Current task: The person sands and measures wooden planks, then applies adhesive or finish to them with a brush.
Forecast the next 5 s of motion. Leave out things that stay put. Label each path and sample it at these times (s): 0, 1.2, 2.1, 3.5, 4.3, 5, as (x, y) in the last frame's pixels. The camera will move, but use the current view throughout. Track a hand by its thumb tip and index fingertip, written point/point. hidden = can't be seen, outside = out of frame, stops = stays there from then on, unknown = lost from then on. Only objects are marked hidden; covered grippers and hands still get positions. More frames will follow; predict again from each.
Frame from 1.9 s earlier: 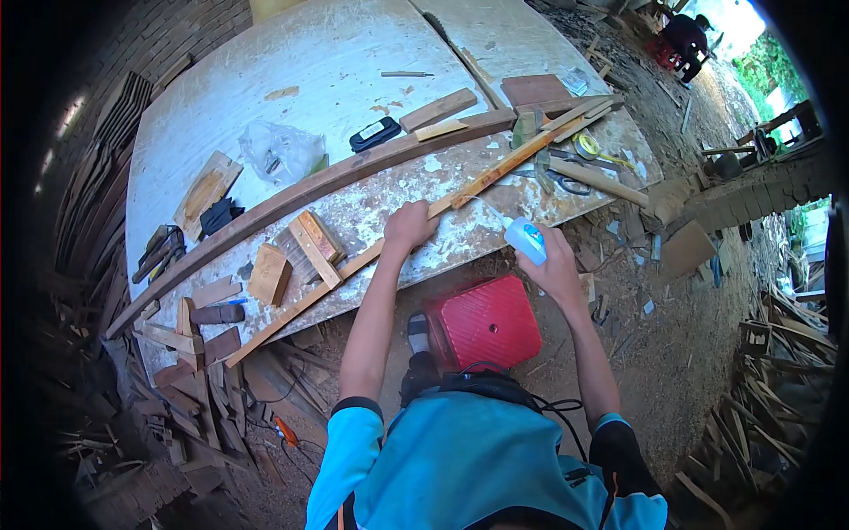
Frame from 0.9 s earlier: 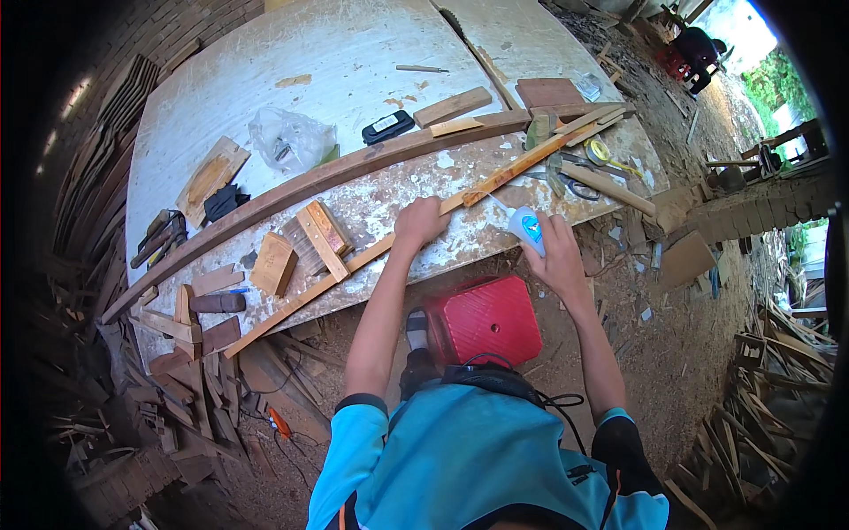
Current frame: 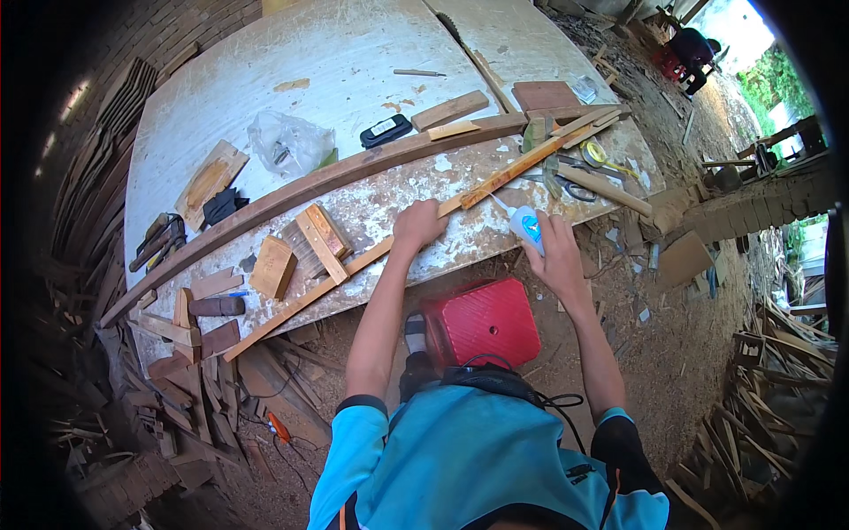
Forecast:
white glue bottle with blue label: (527, 227) (528, 223) (519, 234) outside hidden hidden
left hand: (444, 221)/(434, 216) (443, 220)/(434, 216) (443, 221)/(434, 217) (477, 389)/(481, 376) (427, 370)/(424, 371) (324, 361)/(328, 359)
right hand: (530, 245)/(540, 213) (531, 242)/(541, 210) (523, 255)/(531, 220) outside (554, 453)/(554, 449) (478, 257)/(481, 241)

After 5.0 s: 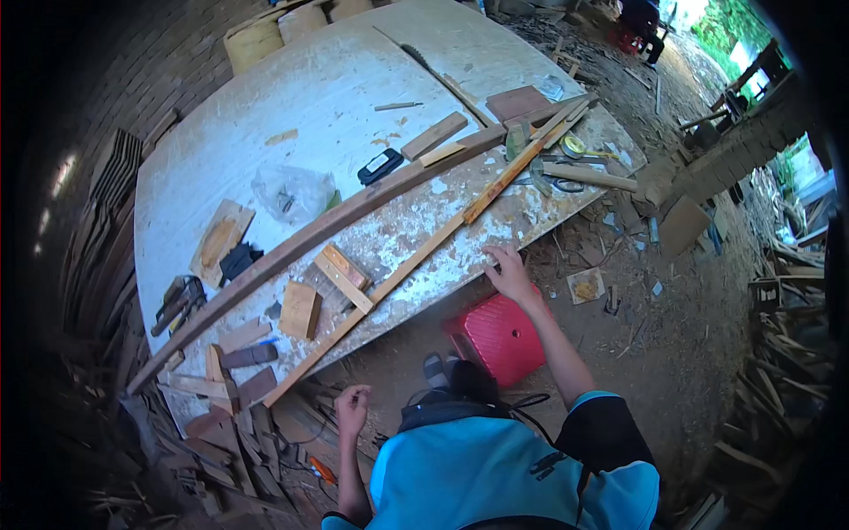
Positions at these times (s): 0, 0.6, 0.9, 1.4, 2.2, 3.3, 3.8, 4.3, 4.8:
long light wooden strip with spliced joint: (467, 216) (467, 216) (466, 221) (465, 221) (445, 208) (439, 207) (441, 219) (449, 214) (429, 204)
paintbrush with orange handle: hidden hidden hidden (569, 152) (538, 205) (452, 261) (449, 287) (467, 262) (504, 191)
sandpaper piece, maroon with green back: (517, 138) (517, 138) (510, 143) (542, 148) (523, 110) stops
left hand: (362, 391)/(365, 389) (399, 338)/(397, 318) (421, 277)/(408, 263) (417, 270)/(411, 276) (388, 258)/(379, 269) (385, 258)/(374, 244) (391, 279)/(376, 275) (424, 313)/(417, 315) (416, 320)/(406, 322)
right hand: (488, 266)/(488, 250) (513, 122)/(523, 125) (523, 127)/(526, 133) (562, 165)/(557, 156) (528, 214)/(526, 197) (459, 259)/(436, 249) (456, 277)/(433, 270) (456, 259)/(445, 251) (489, 195)/(482, 186)

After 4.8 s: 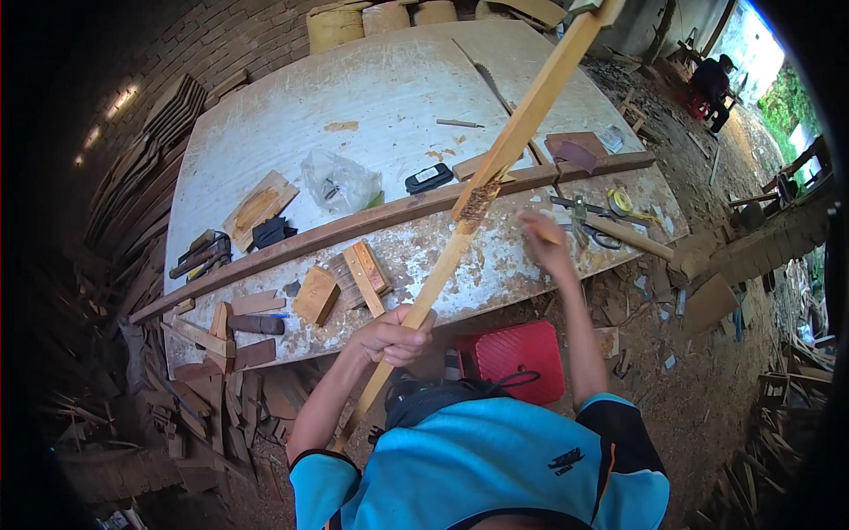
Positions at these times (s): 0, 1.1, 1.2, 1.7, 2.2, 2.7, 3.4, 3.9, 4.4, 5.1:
long light wooden strip with spliced joint: (464, 228) (445, 242) (445, 246) (450, 240) (431, 258) (431, 263) (477, 204) (486, 205) (494, 205) (481, 208)
paintbrush with orange handle: (541, 232) (492, 298) (525, 259) (472, 310) (424, 371) (517, 238) (531, 239) stops
sandpaper piece, maroon with green back: (576, 155) (576, 155) (576, 155) (576, 155) (576, 155) (576, 155) (567, 177) (535, 198) (537, 193) (506, 185)
left hand: (423, 336)/(413, 335) (420, 350)/(406, 347) (420, 352)/(406, 348) (417, 353)/(407, 350) (400, 359)/(405, 350) (422, 353)/(413, 351) (483, 281)/(475, 285) (494, 280)/(493, 278) (497, 243)/(482, 219) (501, 245)/(492, 236)
right hand: (526, 232)/(522, 222) (476, 284)/(478, 269) (501, 259)/(501, 247) (471, 285)/(459, 276) (424, 369)/(416, 353) (513, 252)/(524, 242) (561, 160)/(553, 144) (525, 206)/(501, 177) (525, 202)/(513, 172) (497, 204)/(486, 187)

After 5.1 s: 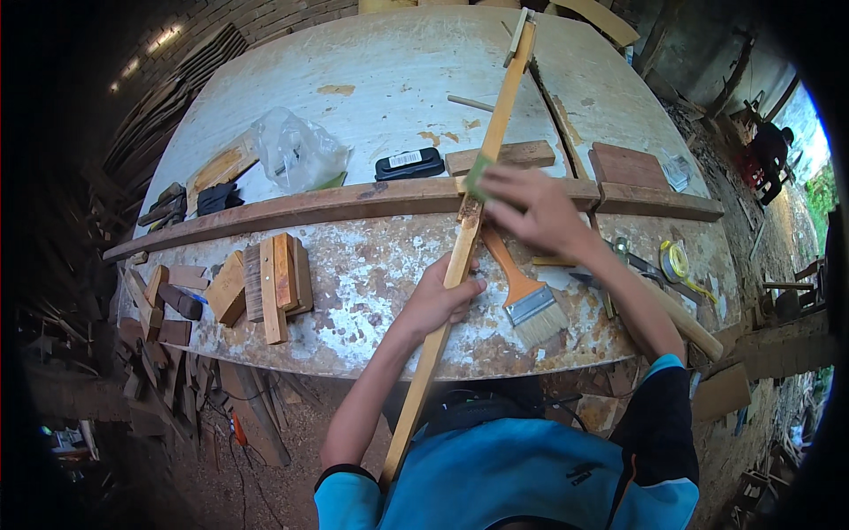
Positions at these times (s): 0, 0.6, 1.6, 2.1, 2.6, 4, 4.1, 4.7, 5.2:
sandpaper piece, maroon with green back: (483, 179) (463, 215) (469, 241) (500, 188) (482, 225) (487, 219) (496, 189) (501, 191) (480, 250)
right hand: (491, 220)/(480, 190) (487, 232)/(466, 209) (478, 258)/(457, 222) (513, 247)/(473, 213) (501, 275)/(455, 239) (508, 248)/(460, 206) (505, 242)/(465, 193) (503, 255)/(459, 221) (501, 266)/(451, 234)

